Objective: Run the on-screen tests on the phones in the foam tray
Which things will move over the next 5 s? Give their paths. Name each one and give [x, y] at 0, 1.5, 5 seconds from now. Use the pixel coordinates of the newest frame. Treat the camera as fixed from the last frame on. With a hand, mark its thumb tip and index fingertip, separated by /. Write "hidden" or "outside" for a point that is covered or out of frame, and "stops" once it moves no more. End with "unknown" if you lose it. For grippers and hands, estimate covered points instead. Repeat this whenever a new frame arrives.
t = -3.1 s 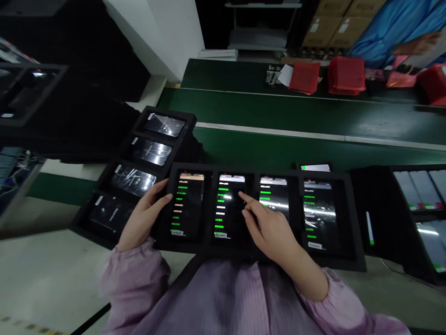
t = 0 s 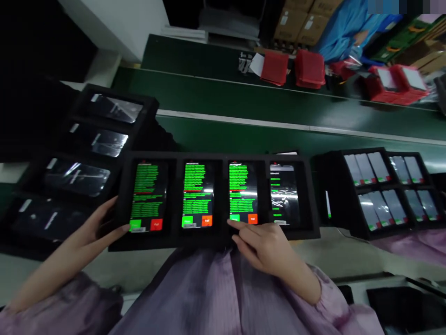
black foam tray of phones: hidden [226, 193] [308, 197]
black foam tray of phones: [87, 158] [87, 158] [201, 194]
black smartphone: [43, 220] [43, 220] [254, 188]
right hand: [231, 236]/[229, 243] [209, 230]/[205, 238] [328, 221]/[326, 217]

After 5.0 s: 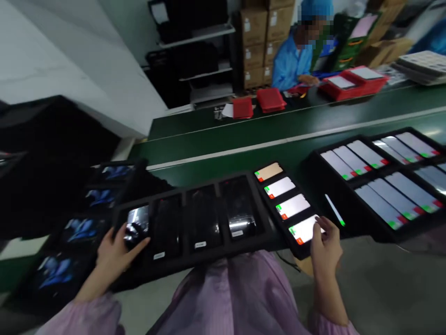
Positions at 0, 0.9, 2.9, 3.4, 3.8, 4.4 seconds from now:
black foam tray of phones: [187, 226] [197, 219] [192, 226] [202, 219] [199, 222] [198, 224]
black smartphone: [240, 208] [243, 204] [243, 203] [249, 198] stops
left hand: [145, 231]/[122, 223] [150, 222]/[129, 208] [119, 251]/[138, 247] [125, 242]/[122, 236] [114, 242]/[109, 234] [113, 243]/[106, 234]
right hand: [309, 222]/[311, 219] [158, 243]/[165, 230] [244, 198]/[248, 202] [174, 265]/[178, 265] [201, 238]/[203, 237] [242, 207]/[240, 207]

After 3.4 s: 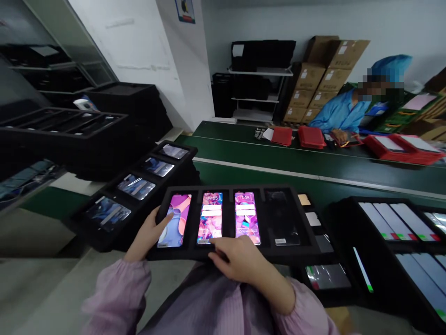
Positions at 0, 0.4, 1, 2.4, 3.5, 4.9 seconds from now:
left hand: [170, 212]/[164, 206] [166, 207]/[158, 200] [166, 208]/[157, 199] [172, 231]/[159, 214] [165, 213]/[164, 208] [167, 208]/[166, 210]
right hand: [211, 248]/[212, 250] [239, 234]/[237, 235] [285, 221]/[277, 222] [215, 235]/[209, 229] [257, 247]/[246, 248] [242, 231]/[239, 228]

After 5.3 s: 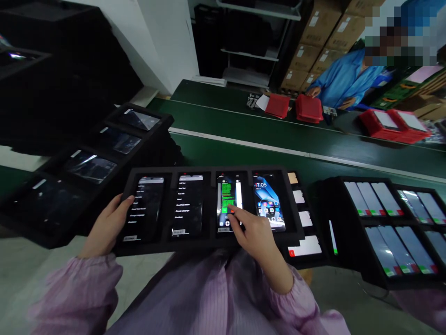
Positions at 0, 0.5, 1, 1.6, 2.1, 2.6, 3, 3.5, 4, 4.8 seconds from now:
left hand: [133, 195]/[134, 193] [131, 198]/[128, 196] [132, 198]/[129, 196] [133, 199]/[129, 196] [132, 198]/[129, 196] [131, 198]/[127, 196] [131, 198]/[128, 195] [133, 194]/[132, 192] [135, 188]/[136, 184] [128, 196]/[131, 191]
right hand: [227, 214]/[223, 208] [287, 229]/[274, 237] [281, 218]/[271, 222] [279, 207]/[271, 206] [256, 211]/[248, 206] [270, 201]/[259, 199] [267, 194]/[261, 187] [223, 199]/[219, 189] [198, 198]/[194, 184] [194, 213]/[188, 212]

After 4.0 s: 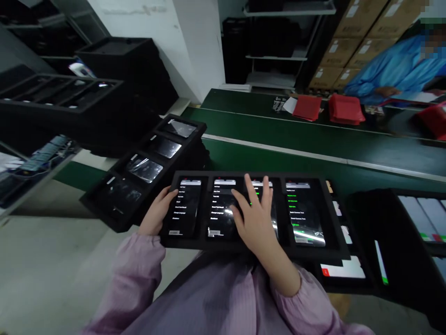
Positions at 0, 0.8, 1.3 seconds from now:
left hand: [178, 190]/[178, 186] [172, 197]/[173, 192] [172, 197]/[173, 192]
right hand: [232, 204]/[229, 191] [229, 218]/[222, 216] [225, 208]/[220, 205]

